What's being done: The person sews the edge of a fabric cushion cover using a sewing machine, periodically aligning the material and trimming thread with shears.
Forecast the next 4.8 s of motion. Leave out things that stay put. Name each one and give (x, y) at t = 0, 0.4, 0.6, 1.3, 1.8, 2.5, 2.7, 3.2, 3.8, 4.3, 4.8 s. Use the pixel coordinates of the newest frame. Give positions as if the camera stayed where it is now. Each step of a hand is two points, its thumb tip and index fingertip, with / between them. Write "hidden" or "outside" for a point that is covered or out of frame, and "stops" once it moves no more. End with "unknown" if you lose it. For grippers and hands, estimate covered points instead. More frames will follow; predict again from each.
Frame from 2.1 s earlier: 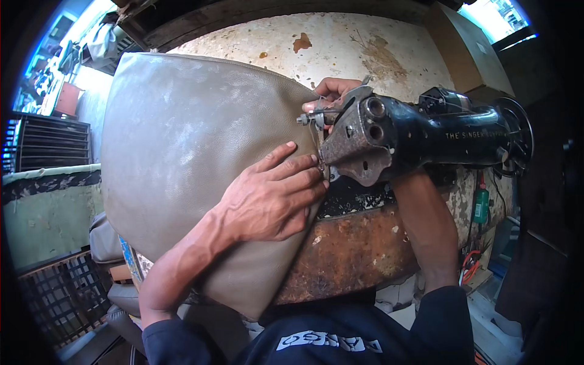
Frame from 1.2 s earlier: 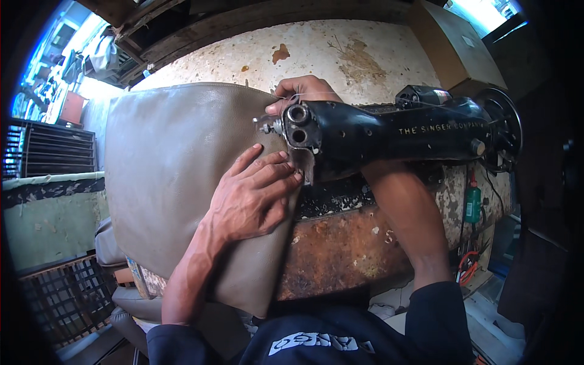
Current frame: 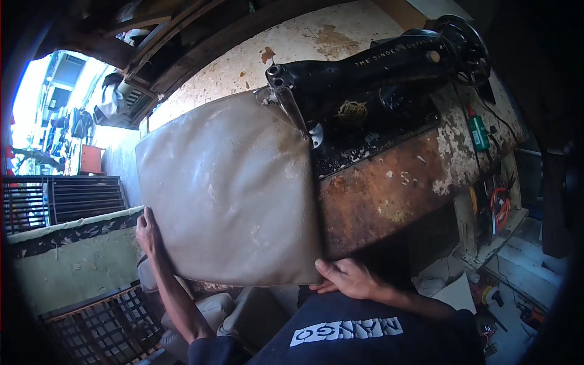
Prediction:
grey-brown vinyl cushion cover: (233, 192) (234, 208) (245, 211) (249, 204) (241, 202) (239, 200) (240, 195) (241, 186) (244, 183) (243, 184) (241, 193)
left hand: (146, 207)/(148, 215) (149, 245)/(152, 251) (160, 263)/(161, 268) (310, 187)/(310, 153) (318, 185)/(317, 151) (314, 187)/(311, 153) (313, 184)/(312, 151) (310, 178)/(311, 143) (306, 174)/(309, 149) (305, 180)/(313, 153) (309, 187)/(310, 156)
right hand: (316, 261)/(317, 283) (335, 262)/(335, 272) (347, 256)/(350, 268) (342, 266)/(354, 273) (290, 103)/(291, 105) (271, 109)/(267, 108) (274, 109)/(269, 108) (277, 107)/(273, 106) (275, 107)/(274, 102) (290, 103)/(291, 102) (330, 222)/(338, 205)

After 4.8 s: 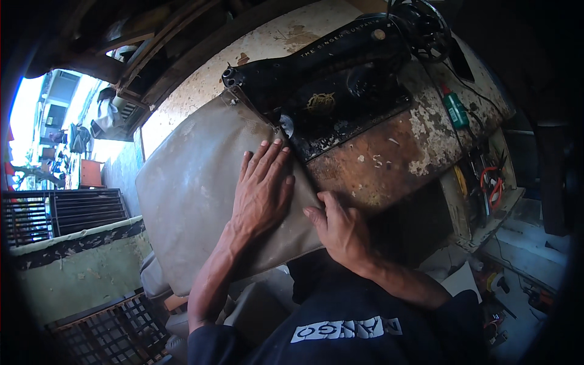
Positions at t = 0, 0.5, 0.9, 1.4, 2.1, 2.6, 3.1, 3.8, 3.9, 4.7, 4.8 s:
grey-brown vinyl cushion cover: (224, 187) (222, 187) (218, 192) (217, 191) (215, 187) (217, 182) (213, 180) (208, 181) (205, 184) (213, 182) (214, 182)
left hand: (287, 178)/(286, 149) (298, 187)/(294, 160) (304, 193)/(290, 159) (309, 194)/(291, 158) (308, 189)/(291, 154) (305, 181)/(289, 146) (300, 174)/(283, 144) (303, 187)/(291, 154) (306, 203)/(300, 170) (300, 217)/(303, 192) (305, 207)/(304, 178)
right hand: (308, 211)/(316, 194) (311, 218)/(313, 193) (283, 106)/(288, 108) (256, 114)/(271, 103) (259, 110)/(259, 103) (257, 98)/(254, 91) (243, 95)/(252, 92) (294, 94)/(289, 87) (299, 104)/(295, 96) (320, 207)/(317, 197) (322, 212)/(316, 200)

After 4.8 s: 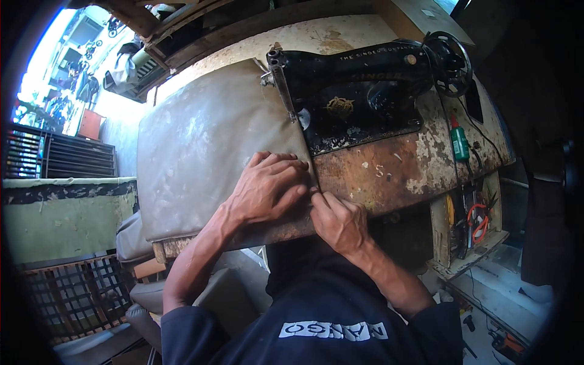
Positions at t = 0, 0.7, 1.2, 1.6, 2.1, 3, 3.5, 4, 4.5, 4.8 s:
grey-brown vinyl cushion cover: (221, 153) (231, 142) (220, 143) (221, 145) (214, 143) (217, 133) (213, 128) (213, 124) stops
left hand: (302, 198)/(307, 171) (296, 196)/(290, 159) (304, 193)/(297, 158) (307, 193)/(302, 159) (307, 178)/(300, 146) (296, 168)/(295, 147) (292, 158)/(295, 138) (294, 153)/(299, 138) (293, 155)/(302, 141) (290, 150)/(300, 139)
right hand: (316, 207)/(314, 194) (315, 205)/(316, 198) (284, 85)/(279, 84) (291, 86)/(285, 83) (282, 90)/(274, 79) (272, 70)/(281, 70) (271, 64)/(280, 60) (271, 61)/(278, 58) (270, 59)/(280, 54) (268, 58)/(277, 53)

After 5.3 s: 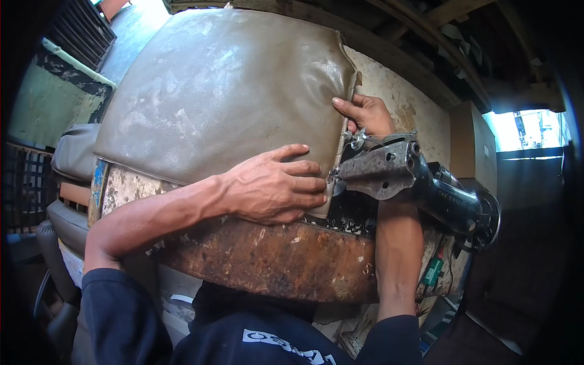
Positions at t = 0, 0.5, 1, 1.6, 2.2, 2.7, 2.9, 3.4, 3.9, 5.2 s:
grey-brown vinyl cushion cover: (228, 100) (237, 92) (239, 85) (236, 81) (235, 79) (233, 78) (233, 75) (228, 89) (172, 151) (165, 216)
left hand: (300, 214)/(323, 199) (299, 201)/(325, 189) (300, 186)/(325, 177) (297, 178)/(321, 171) (303, 177)/(327, 171) (300, 188)/(313, 187) (298, 179)/(312, 181) (249, 60)/(251, 39) (162, 180)/(138, 145) (84, 188)/(73, 189)
right hand: (333, 102)/(334, 108) (334, 90)/(337, 98) (338, 82)/(339, 90) (353, 105)/(351, 116) (396, 131)/(366, 126) (396, 135)/(366, 125) (403, 144)/(374, 128) (417, 151)/(380, 137) (343, 220)/(339, 209) (285, 175)/(291, 165)

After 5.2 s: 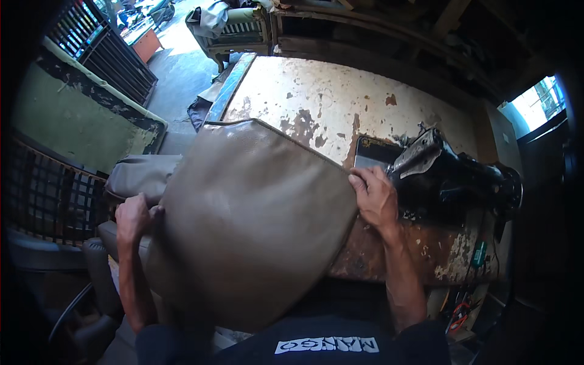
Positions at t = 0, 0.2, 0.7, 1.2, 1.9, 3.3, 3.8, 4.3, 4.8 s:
grey-brown vinyl cushion cover: (251, 219) (261, 226) (272, 222) (260, 220) (272, 223) (237, 222) (240, 218) (211, 289) (110, 148)
orange-handled shears: (459, 314) (459, 314) (459, 314) (459, 314) (459, 314) (462, 320) (336, 222) (445, 259) (454, 266)
left hand: (162, 199)/(147, 200) (252, 188)/(247, 171) (323, 171)/(310, 170) (255, 142)/(246, 145) (289, 140)/(275, 138) (268, 149)/(261, 146) (274, 157)/(267, 151) (75, 199)/(76, 170) unknown
right hand: (351, 178)/(353, 172) (354, 177)/(357, 176) (351, 184)/(355, 184) (350, 183)/(355, 183) (372, 188)/(377, 182) (468, 310)/(472, 308) (338, 218)/(319, 215) (423, 263)/(442, 243) (313, 293)/(327, 240)

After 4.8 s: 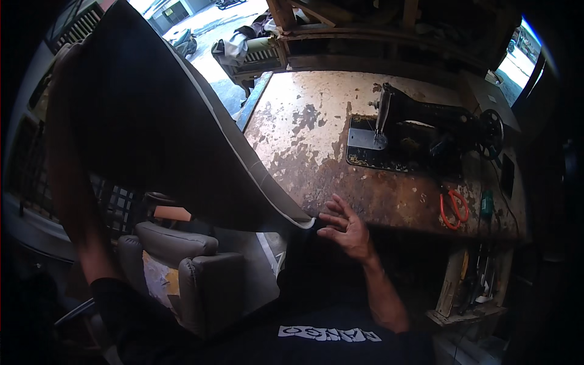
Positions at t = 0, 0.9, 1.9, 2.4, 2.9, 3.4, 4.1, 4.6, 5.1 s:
grey-brown vinyl cushion cover: (160, 137) (188, 200) (265, 209) (266, 209) (262, 208) stops
left hand: (85, 39)/(93, 40) (47, 112)/(58, 110) (329, 176)/(319, 164) (334, 170)/(325, 168) (331, 162)/(331, 162) (331, 161)/(330, 161) (329, 162)/(329, 160) (324, 161)/(323, 161) (322, 159)/(322, 159)
right hand: (319, 238)/(331, 197) (392, 197)/(401, 189) (322, 210)/(333, 208) (339, 181)/(344, 181) (341, 176)/(347, 168) (344, 172)/(348, 168) (352, 167)/(354, 171) (333, 171)/(339, 168) (341, 163)/(343, 160)

